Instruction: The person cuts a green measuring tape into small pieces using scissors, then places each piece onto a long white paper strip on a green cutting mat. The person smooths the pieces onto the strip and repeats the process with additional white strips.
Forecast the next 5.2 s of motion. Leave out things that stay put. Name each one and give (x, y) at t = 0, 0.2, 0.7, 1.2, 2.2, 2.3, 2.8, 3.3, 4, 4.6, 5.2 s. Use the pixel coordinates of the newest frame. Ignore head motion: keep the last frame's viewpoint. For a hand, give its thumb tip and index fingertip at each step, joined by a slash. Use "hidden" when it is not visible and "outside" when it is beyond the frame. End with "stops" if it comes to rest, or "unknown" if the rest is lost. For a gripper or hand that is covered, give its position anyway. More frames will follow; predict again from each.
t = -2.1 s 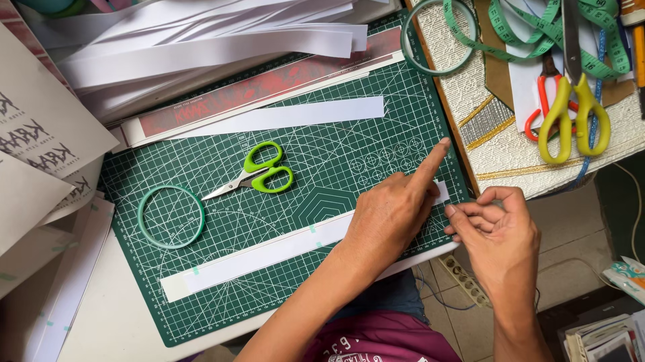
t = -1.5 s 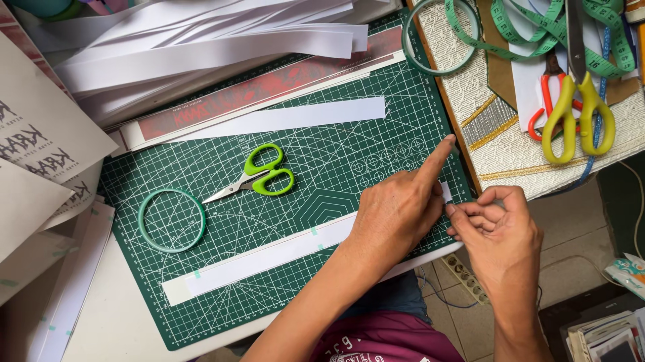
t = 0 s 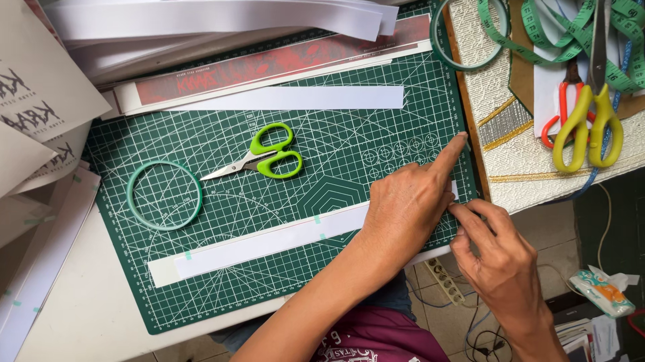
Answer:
small green tape piece: (463, 135) (449, 142) (435, 148) (434, 158) outside outside outside outside outside outside outside
left hand: (447, 188)/(456, 133) (437, 195)/(444, 140) (421, 198)/(429, 146) (423, 210)/(429, 156) outside outside outside outside outside outside outside
right hand: (460, 230)/(456, 207) (452, 233)/(445, 211) (437, 235)/(432, 215) (437, 248)/(432, 225) (406, 325)/(394, 293) (395, 336)/(382, 307) outside outside outside outside outside

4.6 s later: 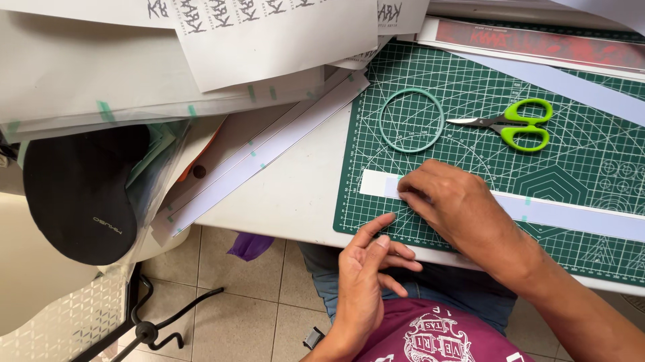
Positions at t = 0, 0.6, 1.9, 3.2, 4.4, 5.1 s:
small green tape piece: (399, 195) (383, 185) (360, 182) (352, 182) (329, 184) (320, 182)
left hand: (383, 234)/(392, 215) (373, 227)/(383, 204) (336, 217)/(366, 201) (319, 217)/(360, 199) (286, 212)/(344, 199) (277, 210)/(337, 198)
right hand: (404, 196)/(404, 186) (387, 184)/(386, 177) (363, 182)/(368, 176) (355, 182)/(356, 173) (334, 187)/(341, 180) (323, 188)/(333, 180)

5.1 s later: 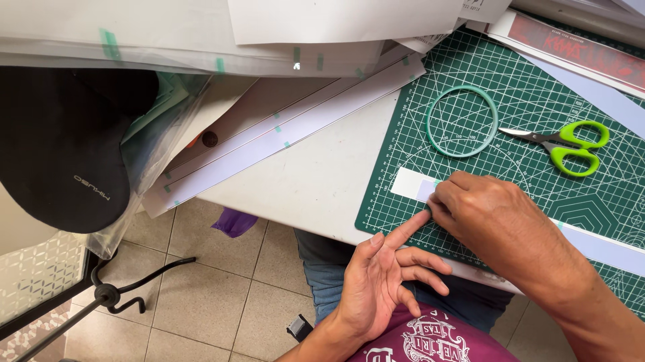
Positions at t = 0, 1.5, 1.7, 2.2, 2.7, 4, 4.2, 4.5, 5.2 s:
long white paper strip with green tape tabs: (567, 235) (567, 235) (567, 235) (556, 270) (528, 265) (477, 222) (482, 224) (457, 223) (452, 215)
left hand: (377, 228)/(424, 216) (361, 305)/(393, 263) (391, 283)/(383, 253) (462, 259)/(466, 235) (456, 270)/(450, 256) (422, 257)/(429, 250) (410, 237)/(421, 240) (381, 227)/(397, 226) (592, 325)/(609, 293)
right hand: (432, 211)/(445, 204) (554, 279)/(548, 265) outside/(637, 299) outside outside (621, 289)/(633, 279) (623, 279)/(632, 276) (580, 294)/(584, 280) outside

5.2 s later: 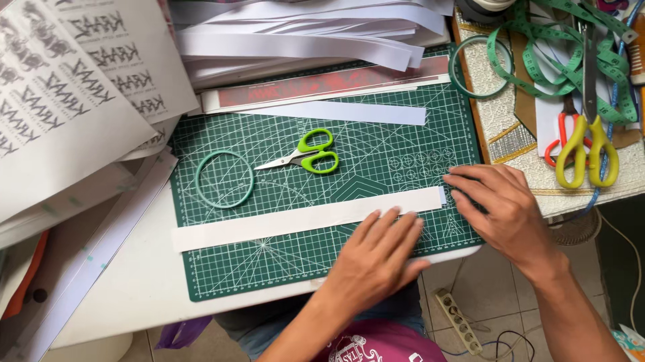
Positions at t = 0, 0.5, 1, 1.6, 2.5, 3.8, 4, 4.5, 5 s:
left hand: (423, 261)/(414, 222) (454, 246)/(430, 192) (454, 240)/(430, 186) (449, 237)/(428, 185) (448, 234)/(430, 186) (437, 227)/(426, 184) (436, 228)/(426, 183) (433, 224)/(421, 181) (430, 225)/(419, 181)
right hand: (455, 196)/(448, 178) (456, 188)/(443, 163) (452, 181)/(445, 168) (453, 176)/(443, 154) (458, 206)/(444, 189) (448, 197)/(446, 186) (446, 193)/(445, 183) (436, 184)/(445, 173) (445, 180)/(444, 164)

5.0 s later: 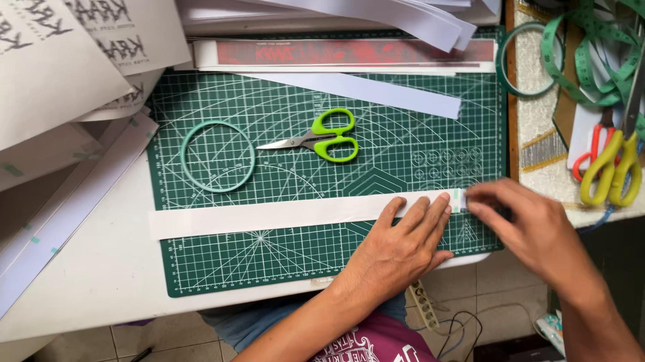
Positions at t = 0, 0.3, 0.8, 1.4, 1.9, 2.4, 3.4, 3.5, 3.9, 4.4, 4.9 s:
left hand: (451, 257)/(444, 207) (441, 249)/(434, 202) (318, 265)/(295, 223) (307, 281)/(278, 221) (303, 280)/(276, 224) (305, 278)/(278, 222) (304, 268)/(287, 220) (304, 270)/(285, 223) (291, 264)/(282, 223) (279, 258)/(279, 219) (281, 255)/(280, 218)
right hand: (472, 209)/(472, 190) (453, 229)/(451, 208) (437, 220)/(439, 211) (311, 224)/(293, 201) (306, 218)/(300, 207) (307, 214)/(296, 200) (343, 232)/(311, 209) (339, 247)/(311, 226) (317, 250)/(306, 231) (307, 233)/(307, 221) (303, 229)/(305, 220)

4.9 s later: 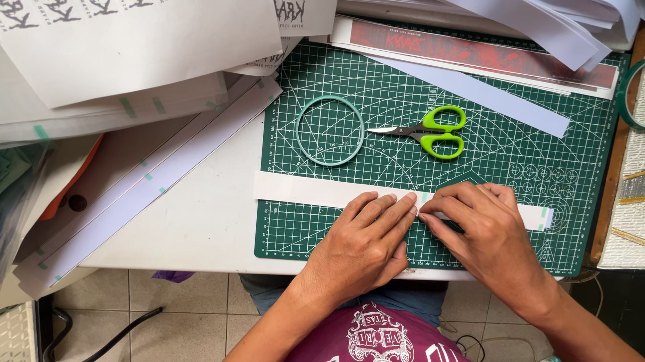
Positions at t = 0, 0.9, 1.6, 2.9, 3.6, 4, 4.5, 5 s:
left hand: (401, 245)/(410, 207) (402, 259)/(396, 218) (272, 243)/(235, 190) (250, 237)/(216, 186) (249, 238)/(217, 185) (249, 238)/(217, 188) (250, 237)/(215, 188) (244, 256)/(208, 189)
right hand: (425, 223)/(429, 214) (416, 235)/(415, 219) (262, 189)/(252, 166) (247, 190)/(224, 159) (233, 191)/(214, 167) (237, 184)/(212, 151) (251, 196)/(218, 166) (258, 206)/(226, 177)

